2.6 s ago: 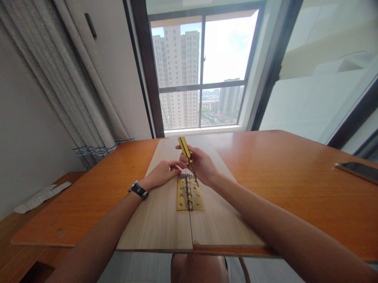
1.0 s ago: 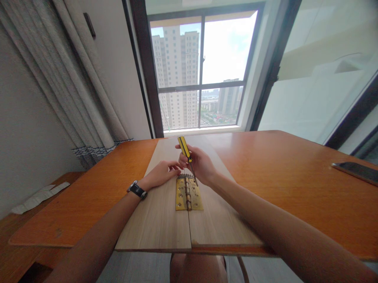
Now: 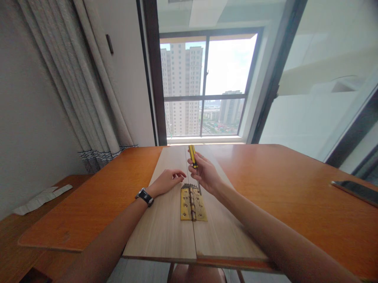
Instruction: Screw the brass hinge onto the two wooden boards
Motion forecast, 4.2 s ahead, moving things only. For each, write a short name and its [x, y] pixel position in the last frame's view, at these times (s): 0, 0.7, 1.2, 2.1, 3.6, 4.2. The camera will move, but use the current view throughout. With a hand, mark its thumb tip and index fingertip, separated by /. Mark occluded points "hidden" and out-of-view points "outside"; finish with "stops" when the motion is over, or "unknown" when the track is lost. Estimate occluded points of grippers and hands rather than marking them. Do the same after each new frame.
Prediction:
yellow and black screwdriver: [194, 164] [215, 167] [250, 191] [159, 189] stops
left hand: [184, 178]/[186, 179] [182, 178]/[186, 179] [180, 174]/[183, 174] [181, 175]/[183, 175] [145, 208]/[150, 198] [140, 206]/[146, 196]
right hand: [193, 154]/[191, 154] [208, 157]/[208, 154] [238, 183]/[236, 177] [232, 177]/[228, 177] [225, 181]/[220, 173] [221, 180]/[215, 173]

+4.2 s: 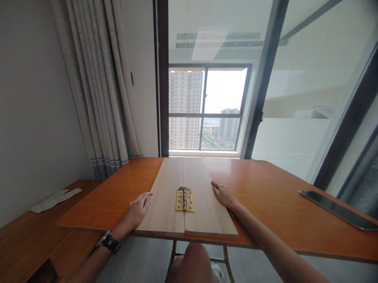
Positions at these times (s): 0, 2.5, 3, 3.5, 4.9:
black smartphone: [337, 210] [337, 210] [293, 199] [259, 190] [197, 176]
left hand: [149, 202]/[153, 196] [75, 205]/[86, 197] [120, 207]/[129, 201] [186, 203]/[195, 197] [188, 172]/[201, 175]

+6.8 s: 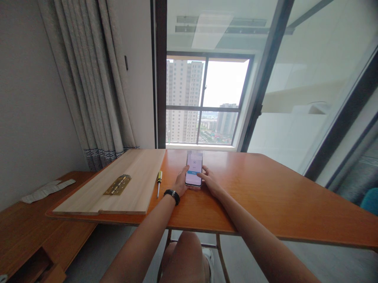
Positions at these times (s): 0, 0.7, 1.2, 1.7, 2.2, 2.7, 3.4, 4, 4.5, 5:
black smartphone: [194, 169] [196, 170] [203, 170] [203, 171] [203, 170] [198, 171] [197, 171] [197, 171] [199, 172] [201, 172]
left hand: [190, 165]/[195, 165] [192, 166]/[196, 166] [200, 171]/[202, 168] [201, 171]/[203, 168] [201, 170]/[203, 169] [190, 165]/[200, 167] [188, 165]/[200, 167] [188, 165]/[199, 168] [193, 166]/[200, 168] [195, 167]/[200, 168]
right hand: [196, 175]/[196, 168] [201, 168]/[199, 170] [206, 162]/[204, 162] [206, 162]/[205, 161] [207, 162]/[205, 162] [200, 169]/[200, 161] [200, 172]/[199, 161] [200, 172]/[200, 161] [204, 166]/[203, 162] [206, 164]/[203, 162]

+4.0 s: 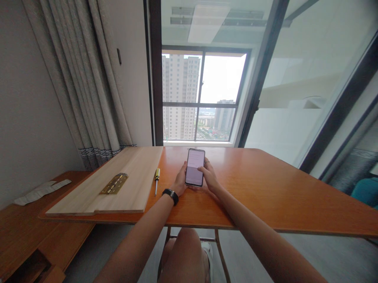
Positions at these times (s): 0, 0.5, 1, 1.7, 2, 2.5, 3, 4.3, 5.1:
left hand: [186, 161]/[197, 164] [190, 162]/[198, 164] [192, 164]/[198, 164] [194, 164]/[197, 164] [193, 164]/[198, 164] [193, 164]/[198, 164] [190, 162]/[198, 164] stops
right hand: [198, 168]/[198, 157] [202, 162]/[200, 159] [203, 160]/[201, 159] [206, 159]/[201, 160] [204, 159]/[201, 159] [203, 159]/[201, 159] [203, 163]/[200, 159] [202, 168]/[199, 161] [202, 166]/[199, 161]

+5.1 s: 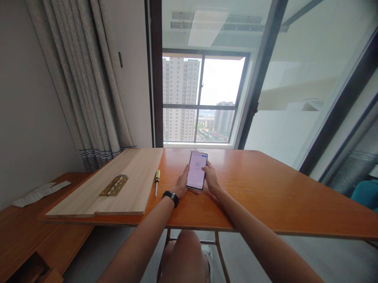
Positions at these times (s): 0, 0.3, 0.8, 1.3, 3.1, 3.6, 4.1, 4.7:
right hand: [202, 168]/[199, 163] [202, 168]/[199, 162] [203, 167]/[200, 164] [203, 167]/[200, 163] [190, 171]/[193, 159] [190, 175]/[194, 160] stops

